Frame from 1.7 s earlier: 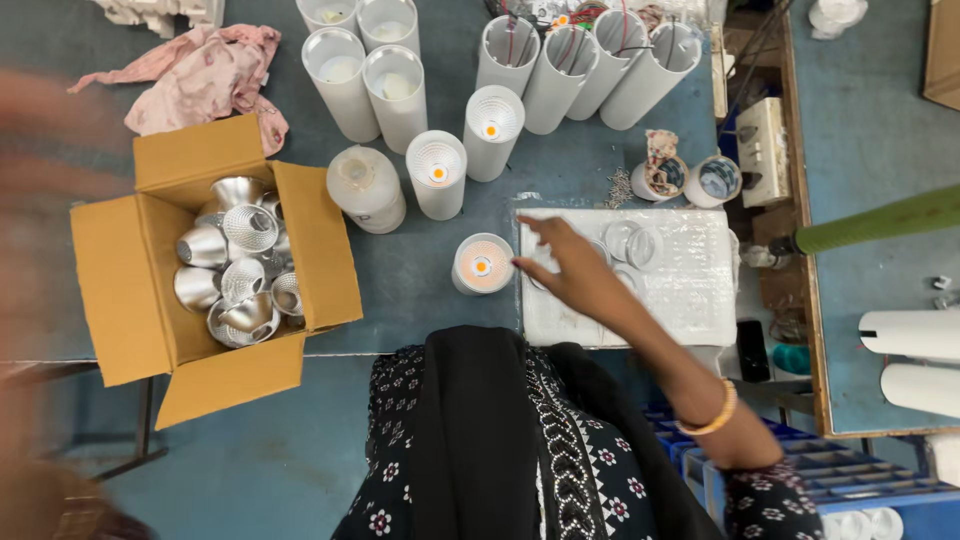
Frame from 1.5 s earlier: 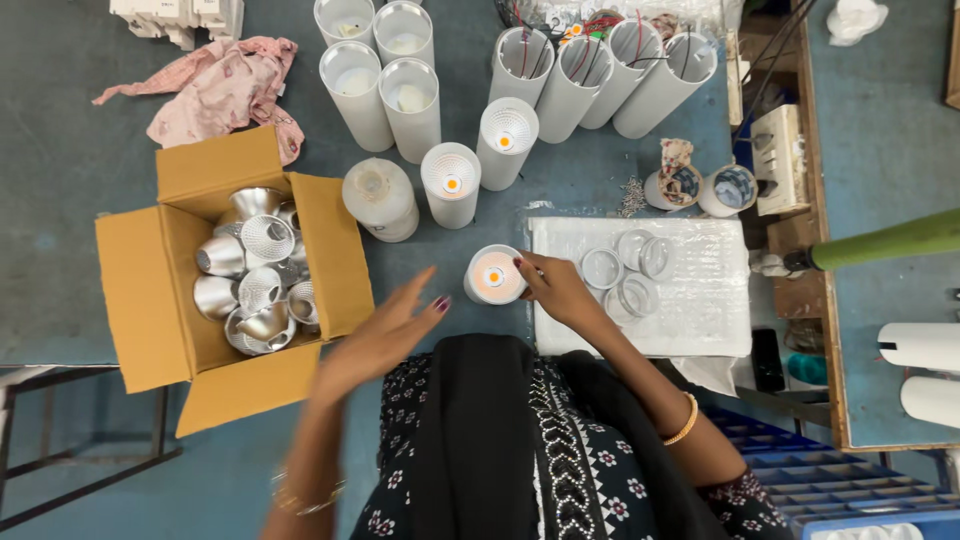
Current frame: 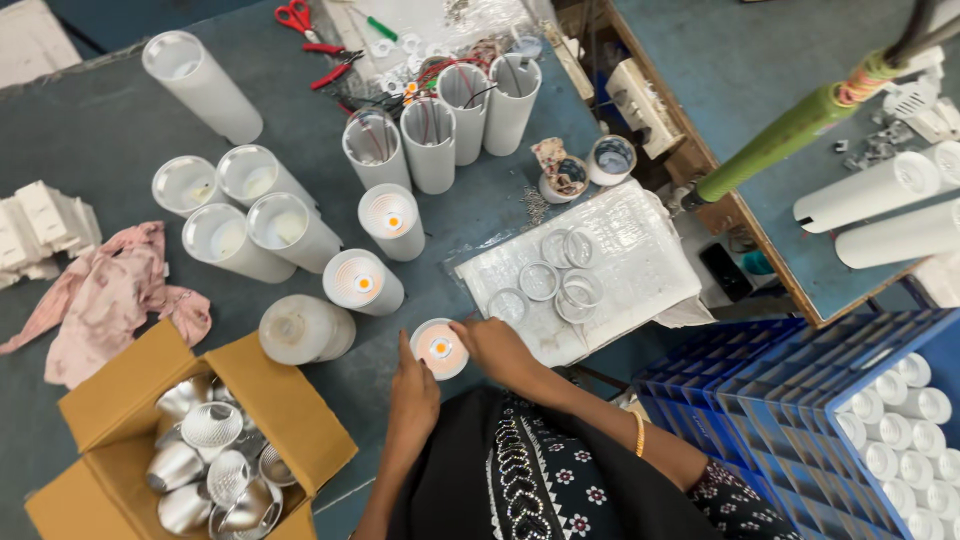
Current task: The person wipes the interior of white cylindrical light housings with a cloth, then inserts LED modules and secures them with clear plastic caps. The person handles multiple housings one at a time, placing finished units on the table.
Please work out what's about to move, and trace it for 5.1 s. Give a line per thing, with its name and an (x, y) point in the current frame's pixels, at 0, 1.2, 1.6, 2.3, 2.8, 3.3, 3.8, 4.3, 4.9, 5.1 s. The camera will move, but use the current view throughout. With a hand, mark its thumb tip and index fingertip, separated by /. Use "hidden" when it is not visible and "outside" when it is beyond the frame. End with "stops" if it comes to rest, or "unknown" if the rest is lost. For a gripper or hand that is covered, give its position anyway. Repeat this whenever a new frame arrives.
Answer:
white cylindrical housing with reflector: (438, 348) (440, 347) (442, 350) (444, 348) (444, 350) (442, 347) (446, 349) (451, 350) (451, 354) (454, 360)
left hand: (423, 360)/(400, 328) (429, 333)/(417, 331) (423, 344)/(421, 334) (424, 340)/(424, 334) (425, 342)/(426, 341) (433, 352)/(416, 329) (438, 345)/(420, 328) (432, 339)/(433, 331) (435, 346)/(429, 334) (440, 343)/(438, 349)
right hand: (457, 333)/(462, 333) (453, 346)/(448, 322) (468, 344)/(460, 319) (579, 439)/(573, 449) (476, 340)/(460, 318) (465, 321)/(474, 330) (468, 326)/(482, 338) (478, 344)/(471, 326) (482, 339)/(479, 335) (478, 349)/(468, 321)

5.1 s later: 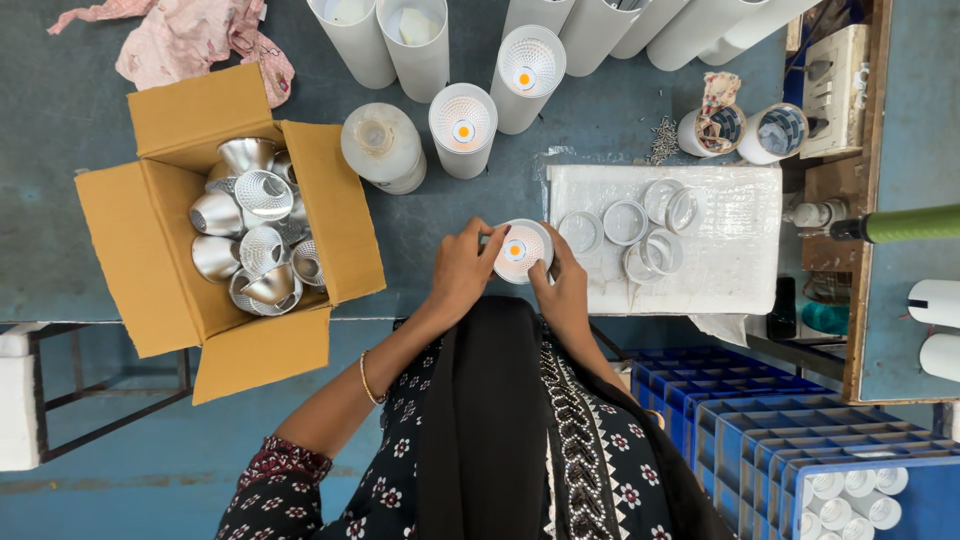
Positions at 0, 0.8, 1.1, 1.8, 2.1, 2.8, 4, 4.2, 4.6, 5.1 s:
white cylindrical housing with reflector: (521, 252) (520, 254) (494, 247) (506, 207) (503, 205) (514, 213) (526, 203) (532, 191) (534, 186) (522, 199)
left hand: (504, 230)/(496, 234) (511, 225)/(487, 231) (471, 256)/(468, 217) (481, 177)/(476, 178) (486, 215)/(473, 176) (486, 196)/(486, 197) (505, 181)/(504, 184) (521, 192)/(504, 176) (517, 188)/(506, 179) (531, 201)/(515, 170)
right hand: (537, 254)/(541, 222) (528, 269)/(538, 233) (509, 233)/(514, 250) (510, 219)/(525, 208) (516, 193)/(522, 227) (531, 225)/(524, 231) (552, 201)/(548, 210) (561, 175)/(564, 200) (558, 176)/(560, 196) (542, 203)/(553, 175)

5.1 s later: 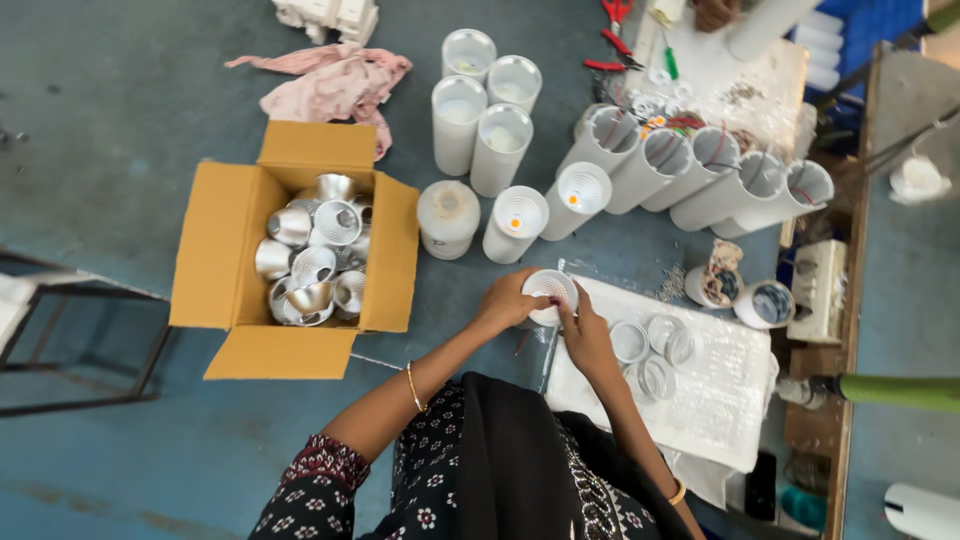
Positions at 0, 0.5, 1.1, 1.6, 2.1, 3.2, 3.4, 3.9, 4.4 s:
white cylindrical housing with reflector: (546, 297) (554, 288) (571, 243) stops
white cylindrical housing with LED and wires: (648, 170) (648, 170) (648, 170) (640, 183) (665, 289) (538, 326) (541, 321) (522, 318) (522, 318)
small floral wiping cloth: (722, 264) (722, 264) (722, 264) (722, 264) (722, 264) (743, 278) (772, 269) (557, 376) (505, 318)
left hand: (551, 303)/(543, 273) (498, 299)/(504, 286) (614, 457)/(639, 453) (577, 410)/(578, 412) (539, 359)/(544, 337) (537, 358)/(533, 295) (542, 364)/(528, 281) (555, 362)/(547, 360) (466, 307)/(472, 296)
right hand: (561, 306)/(575, 287) (534, 303)/(585, 264) (584, 266)/(612, 214) (625, 198)/(644, 189) (714, 289)/(717, 306) (756, 257)/(754, 267) (802, 268)/(798, 273) (573, 364)/(577, 359) (546, 313)/(509, 290)

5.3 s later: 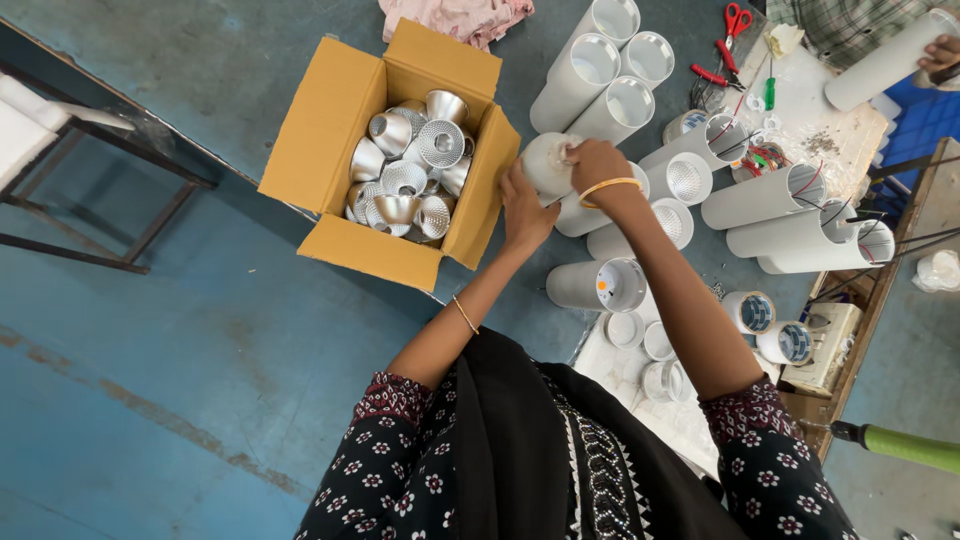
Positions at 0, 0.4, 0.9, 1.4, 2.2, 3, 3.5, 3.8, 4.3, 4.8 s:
small floral wiping cloth: (570, 152) (562, 157) (622, 206) (626, 290) (615, 292) (611, 289) (605, 286) (664, 269) (661, 279) (608, 287)
left hand: (560, 203)/(519, 151) (551, 204)/(518, 154) (594, 333)/(592, 250) (610, 334)/(620, 256) (598, 338)/(618, 258) (594, 338)/(619, 247) (599, 335)/(616, 238) (601, 337)/(597, 228) (601, 332)/(607, 234) (601, 331)/(602, 263)
right hand: (576, 153)/(566, 150) (569, 157)/(556, 155) (619, 229)/(614, 213) (615, 323)/(606, 307) (607, 327)/(595, 307) (610, 324)/(594, 305) (608, 307)/(592, 298) (609, 308)/(594, 300) (667, 302)/(648, 284) (599, 308)/(596, 304)

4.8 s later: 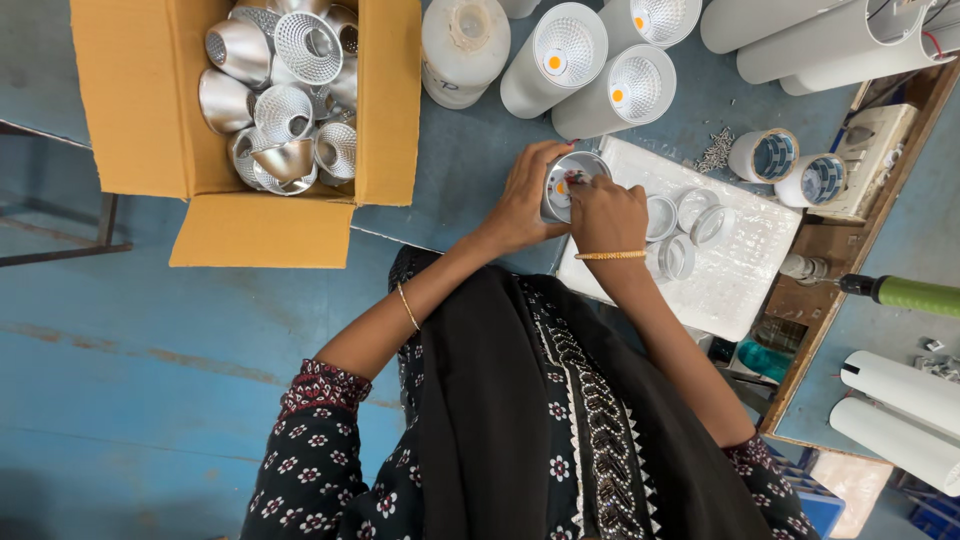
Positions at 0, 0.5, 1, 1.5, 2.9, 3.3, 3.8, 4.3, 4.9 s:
white cylindrical housing with LED and wires: (571, 185) (572, 181) (576, 176) (573, 179) (508, 182) (503, 208) (514, 211) (530, 202) (533, 209)
small floral wiping cloth: (574, 179) (565, 178) (658, 156) (648, 137) (565, 215) (534, 252) (553, 256) (558, 262) (572, 271)
left hand: (580, 225)/(567, 146) (579, 221)/(570, 142) (577, 223)/(579, 138) (576, 223)/(582, 139) (512, 163)/(532, 162) (494, 193)/(514, 181) (511, 189)/(541, 191) (513, 193)/(541, 167) (516, 201)/(543, 169)
right hand: (574, 198)/(571, 193) (579, 194)/(563, 186) (591, 191)/(570, 186) (594, 195)/(592, 196) (501, 202)/(502, 200) (486, 224)/(490, 220) (499, 220)/(503, 214) (514, 216)/(517, 206) (581, 237)/(563, 232)

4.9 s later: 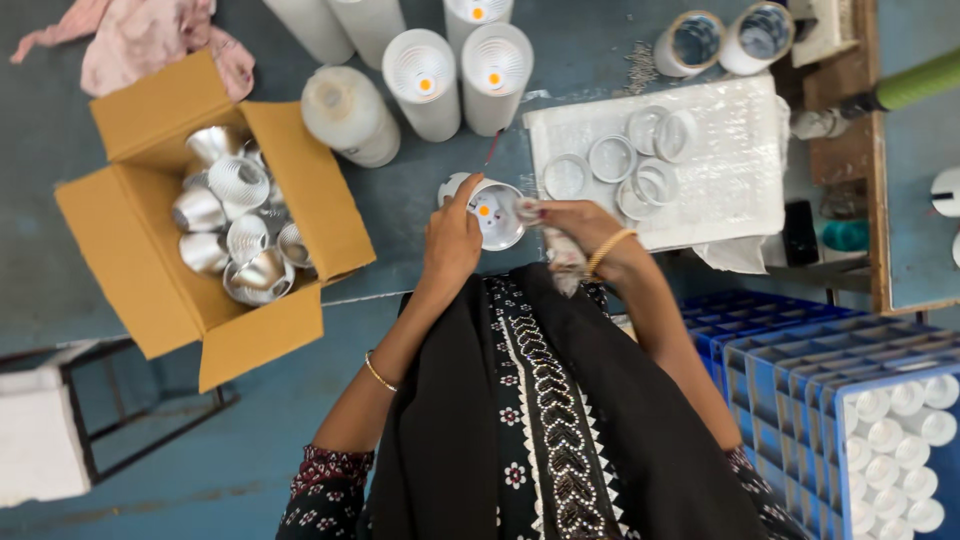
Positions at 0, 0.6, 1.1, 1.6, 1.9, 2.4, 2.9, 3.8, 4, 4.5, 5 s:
white cylindrical housing with LED and wires: (489, 212) (498, 205) (508, 195) (508, 202) (504, 198) (501, 200) (500, 194) (469, 203) (439, 187) (421, 180) (421, 180)
small floral wiping cloth: (558, 247) (510, 199) (522, 186) (590, 195) (567, 162) (550, 201) (506, 188) (529, 251) (597, 254) (589, 288) (570, 277)
left hand: (471, 213)/(478, 173) (488, 196)/(485, 169) (496, 186)/(497, 166) (507, 182)/(512, 165) (503, 177)/(507, 159) (493, 176)/(500, 162) (504, 173)/(507, 156) (447, 218)/(439, 187) (422, 207)/(411, 175) (474, 239)/(459, 197) (555, 268)/(554, 260)
right hand: (548, 213)/(532, 217) (509, 202)/(514, 200) (511, 211)/(505, 209) (529, 223)/(514, 212) (526, 216)/(515, 205) (543, 190)/(562, 191) (506, 214)/(499, 202) (541, 231)/(517, 230) (616, 231)/(589, 228) (597, 272)/(586, 261) (574, 267)/(559, 253)

